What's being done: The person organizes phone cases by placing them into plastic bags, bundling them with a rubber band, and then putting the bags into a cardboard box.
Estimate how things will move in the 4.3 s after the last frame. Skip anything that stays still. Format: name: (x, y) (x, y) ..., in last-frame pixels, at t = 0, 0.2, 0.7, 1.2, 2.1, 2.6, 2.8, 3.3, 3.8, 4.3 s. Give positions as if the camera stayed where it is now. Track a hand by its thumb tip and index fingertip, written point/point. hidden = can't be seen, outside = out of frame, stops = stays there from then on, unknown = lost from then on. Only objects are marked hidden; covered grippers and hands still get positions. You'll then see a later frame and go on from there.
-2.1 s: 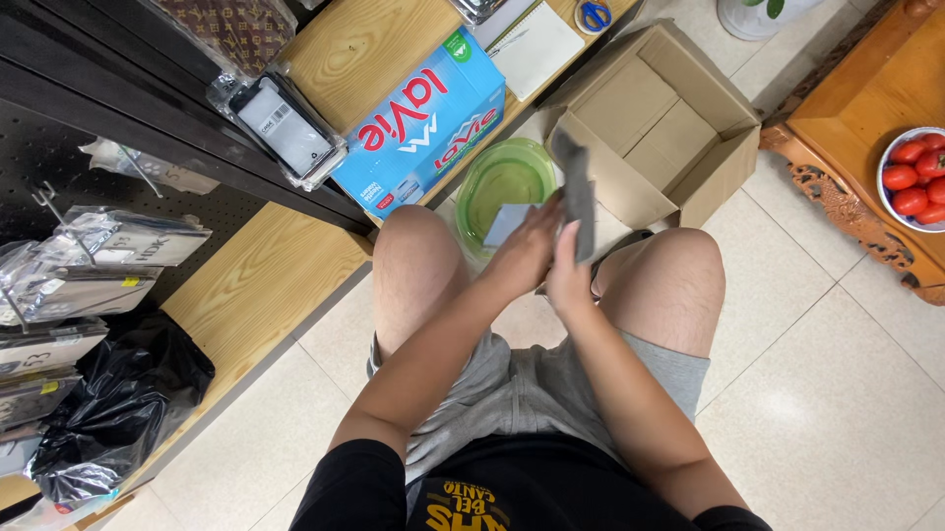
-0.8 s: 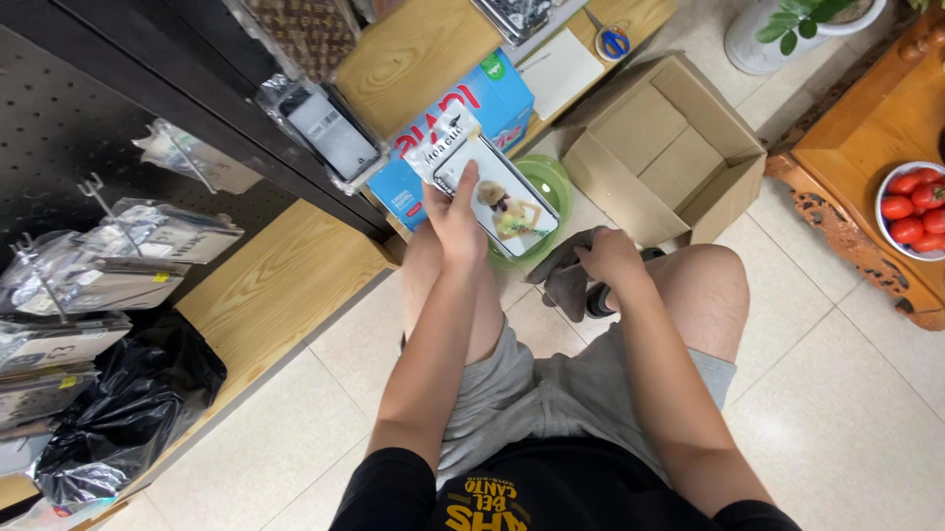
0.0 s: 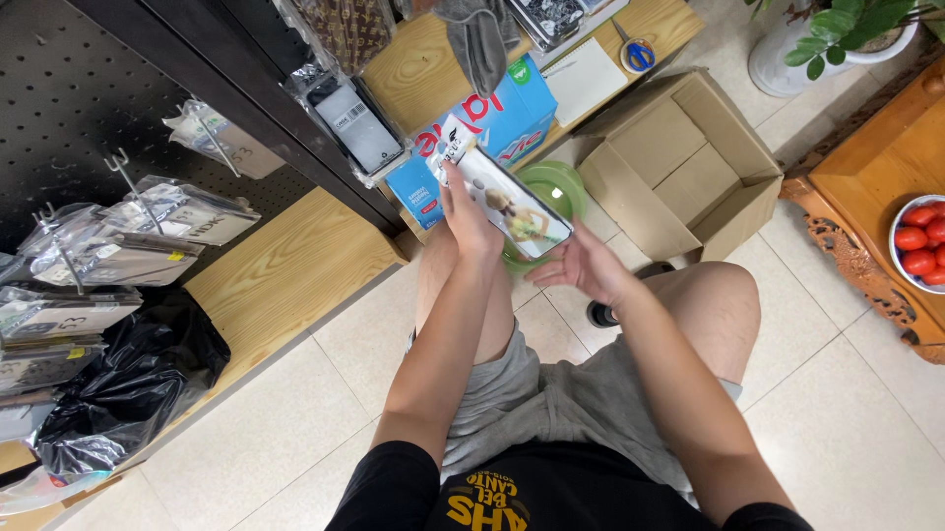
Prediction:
white-backed packaged picture phone case: (502, 198) (502, 217) (535, 164) (362, 134) (351, 120) (358, 123) (378, 139) (556, 187) (606, 196) (543, 198)
stack of bagged phone cases: (351, 124) (351, 124) (351, 124) (351, 124) (351, 127) (362, 128) (390, 142) (563, 184) (612, 190) (577, 188)
left hand: (447, 167)/(454, 162) (441, 169)/(474, 167) (539, 217)/(523, 198) (400, 176)/(370, 167) (353, 140)/(357, 167) (369, 147)/(371, 169) (385, 171)/(404, 182) (559, 242)/(524, 212) (640, 208)/(567, 167) (542, 181)/(571, 187)
right hand: (572, 211)/(529, 234) (543, 245)/(517, 258) (563, 219)/(566, 206) (565, 227)/(558, 217) (547, 241)/(540, 234) (543, 245)/(537, 238) (558, 231)/(550, 226) (606, 235)/(571, 202) (584, 225)/(623, 199) (608, 278)/(616, 205)

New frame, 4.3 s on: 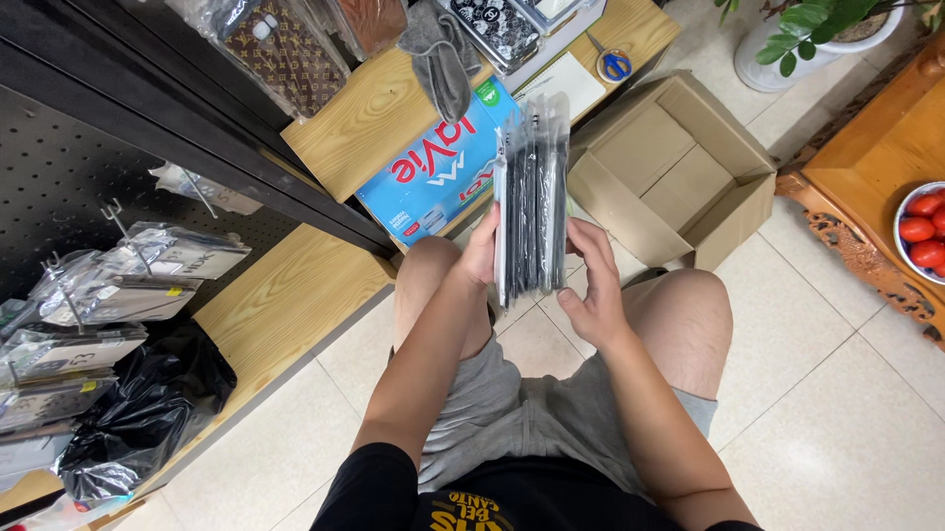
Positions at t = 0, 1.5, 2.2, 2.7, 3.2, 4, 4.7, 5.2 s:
white-backed packaged picture phone case: (502, 218) (585, 393) (556, 432) (541, 408) (502, 311) (564, 286) (569, 322) (579, 319)
stack of bagged phone cases: (532, 207) (600, 359) (566, 393) (550, 387) (500, 308) (559, 279) (575, 312) (584, 311)
yellow rubber band: hidden hidden (578, 183) (607, 167) (667, 211) (767, 427) (611, 275) (631, 254)
left hand: (504, 200)/(538, 204) (597, 404)/(561, 336) (574, 449)/(551, 378) (556, 421)/(545, 368) (526, 303)/(475, 276) (581, 305)/(524, 240) (579, 327)/(587, 268) (577, 323)/(578, 275)
right hand: (558, 295)/(567, 221) (590, 188)/(586, 189) (582, 198)/(573, 194) (608, 166)/(612, 168) (685, 218)/(677, 205) (699, 492)/(785, 384) (588, 341)/(598, 261) (596, 346)/(601, 260)

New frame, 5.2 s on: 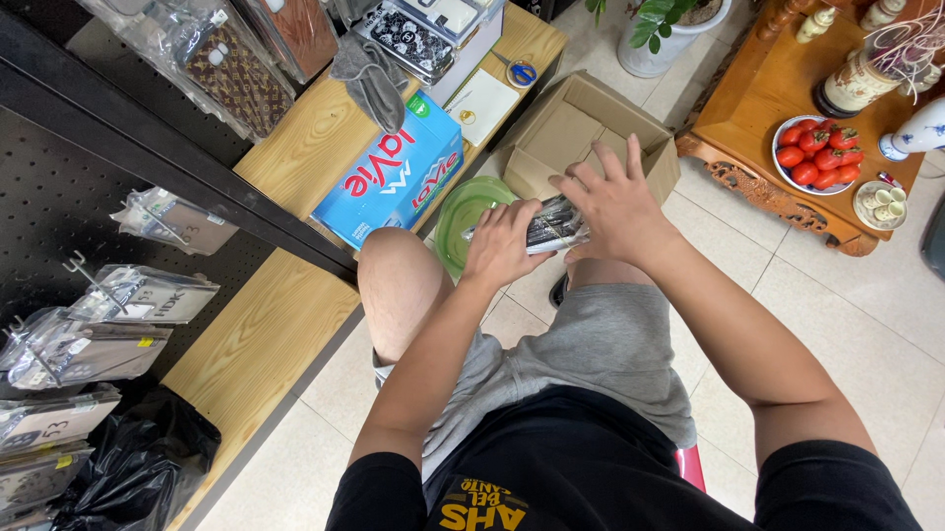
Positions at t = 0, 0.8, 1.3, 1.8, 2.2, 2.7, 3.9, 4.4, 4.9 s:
white-backed packaged picture phone case: (549, 245) (570, 226) (558, 228) (567, 220) (542, 207) (548, 216) (518, 202) stops
stack of bagged phone cases: (552, 226) (568, 205) (558, 213) (564, 211) (542, 199) (554, 209) (535, 197) (540, 200) (547, 203)
yellow rubber band: (579, 174) hidden hidden hidden (547, 216) (566, 221) (535, 210) (543, 211) (551, 220)
left hand: (549, 254)/(540, 206) (563, 244)/(520, 214) (556, 229)/(513, 198) (554, 221)/(522, 195) (522, 203)/(495, 190) (526, 208)/(521, 195) (477, 209)/(486, 187) (516, 214)/(521, 183) (542, 239)/(533, 192)
right hand: (569, 263)/(556, 185) (575, 270)/(594, 198) (539, 267)/(555, 215) (550, 246)/(559, 216) (605, 210)/(587, 250) (613, 219)/(610, 247) (527, 302)/(571, 222) (524, 282)/(578, 217) (528, 281)/(584, 214)

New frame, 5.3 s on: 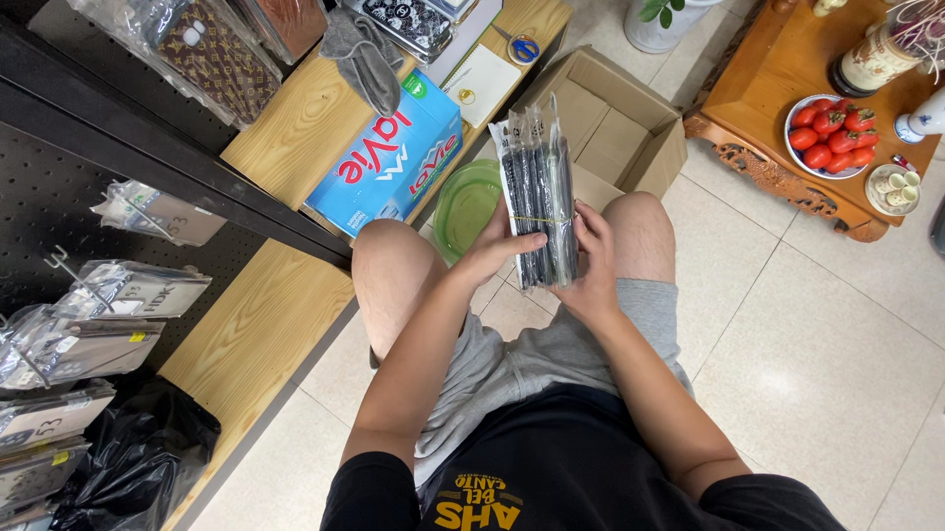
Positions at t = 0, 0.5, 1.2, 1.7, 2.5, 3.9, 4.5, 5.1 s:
white-backed packaged picture phone case: (508, 204) (488, 202) (486, 203) (494, 203) (499, 203) (491, 208) hidden hidden
stack of bagged phone cases: (537, 199) (524, 202) (526, 207) (528, 208) (530, 208) (529, 210) (463, 238) (481, 237)
yellow rubber band: (542, 220) (522, 223) (523, 232) (525, 231) (533, 231) (529, 233) (473, 267) (490, 268)
bagged black phone case with colorful monogram: hidden (555, 195) (555, 200) (561, 203) (559, 206) (562, 211) (470, 257) (489, 256)
left hand: (548, 241)/(531, 186) (545, 234)/(532, 196) (538, 243)/(536, 213) (540, 244)/(530, 202) (549, 256)/(528, 194) (543, 263)/(534, 196) (489, 300)/(527, 234) (472, 294)/(527, 226)
right hand: (527, 274)/(576, 213) (531, 295)/(554, 223) (536, 297)/(551, 239) (561, 256)/(558, 234) (562, 242)/(562, 229) (593, 235)/(595, 238) (600, 255)/(600, 255) (568, 272)/(567, 275)

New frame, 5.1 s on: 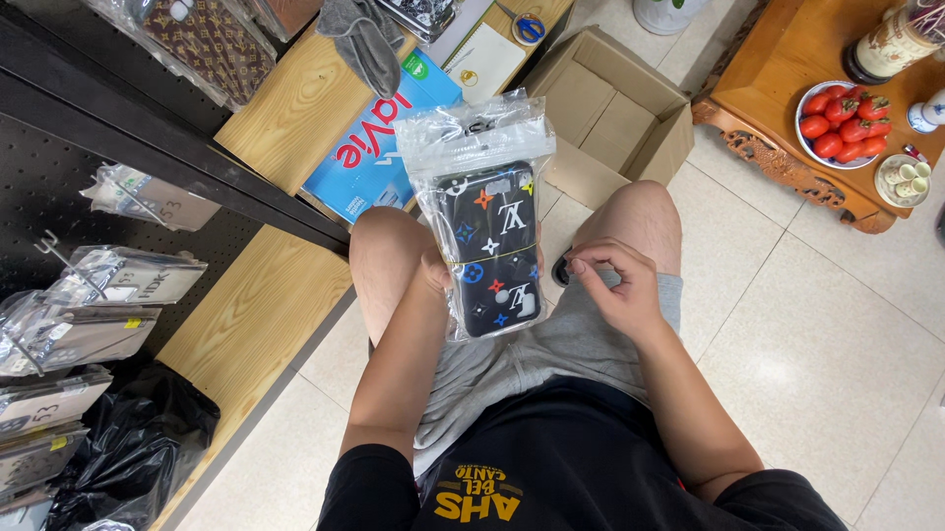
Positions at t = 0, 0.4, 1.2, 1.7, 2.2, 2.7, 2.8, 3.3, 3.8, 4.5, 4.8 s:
white-backed packaged picture phone case: hidden hidden hidden (451, 178) (521, 196) (516, 197) (518, 195) (506, 190) hidden hidden hidden
stack of bagged phone cases: (483, 224) (470, 205) (481, 200) (498, 193) (551, 202) (546, 203) (543, 201) (531, 194) (470, 189) (359, 133) (309, 120)
yellow rubber band: (492, 257) (485, 228) (492, 223) (516, 213) (543, 226) hidden hidden hidden hidden hidden hidden
bagged black phone case with colorful monogram: (490, 243) (479, 219) (491, 213) (523, 201) (579, 199) (579, 193) (590, 183) (718, 121) (637, 208) (567, 224) (551, 236)
left hand: (473, 283)/(530, 213) (456, 274)/(526, 202) (453, 264)/(525, 198) (495, 212)/(523, 213) (567, 241)/(522, 163) (558, 245)/(526, 166) (559, 241)/(527, 164) (553, 231)/(515, 161) (413, 212)/(509, 142) (339, 123)/(361, 133) (302, 112)/(278, 130)
right hand: (571, 261)/(571, 264) (569, 265)/(566, 267) (564, 272)/(550, 279) (565, 252)/(562, 261) (574, 203)/(584, 215) (587, 205)/(583, 236) (602, 200)/(596, 223) (790, 193)/(773, 179) (697, 199)/(690, 220) (619, 200)/(615, 213) (598, 206)/(598, 218)

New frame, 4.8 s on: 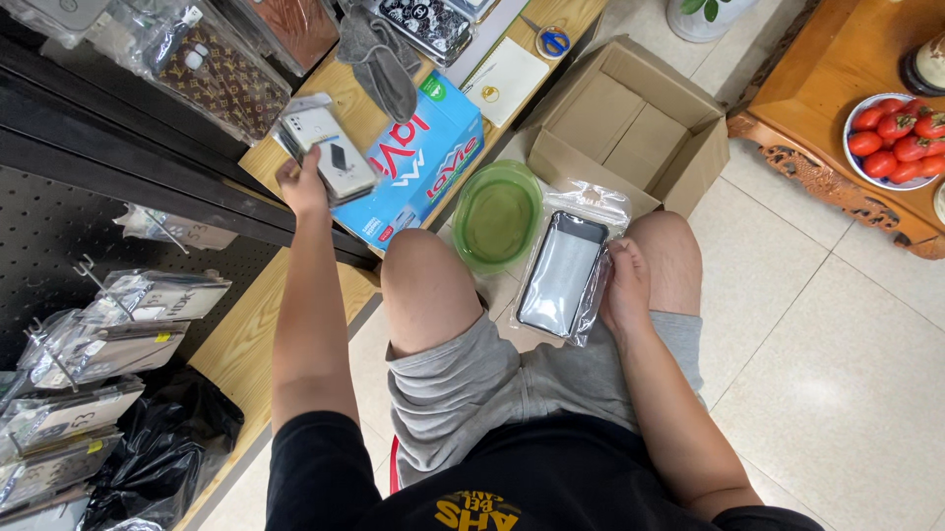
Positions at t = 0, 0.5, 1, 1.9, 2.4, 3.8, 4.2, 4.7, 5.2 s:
bagged black phone case with colorful monogram: (563, 273) (554, 265) (510, 222) (513, 172) (498, 172) (509, 180) (505, 182) (510, 185) (513, 189)
left hand: (319, 144)/(298, 159) (403, 175)/(368, 159) (488, 236)/(502, 235) (529, 208)/(500, 187) (515, 213)/(484, 190) (528, 216)/(500, 203) (520, 212)/(498, 202) (522, 215)/(504, 206) (522, 214)/(509, 208)
right hand: (612, 244)/(612, 256) (606, 238)/(608, 249) (537, 281)/(535, 290) (570, 219)/(566, 218) (552, 230)/(553, 230) (555, 230)/(567, 227) (552, 233)/(557, 225) (552, 236)/(557, 230) (549, 235)/(554, 234)

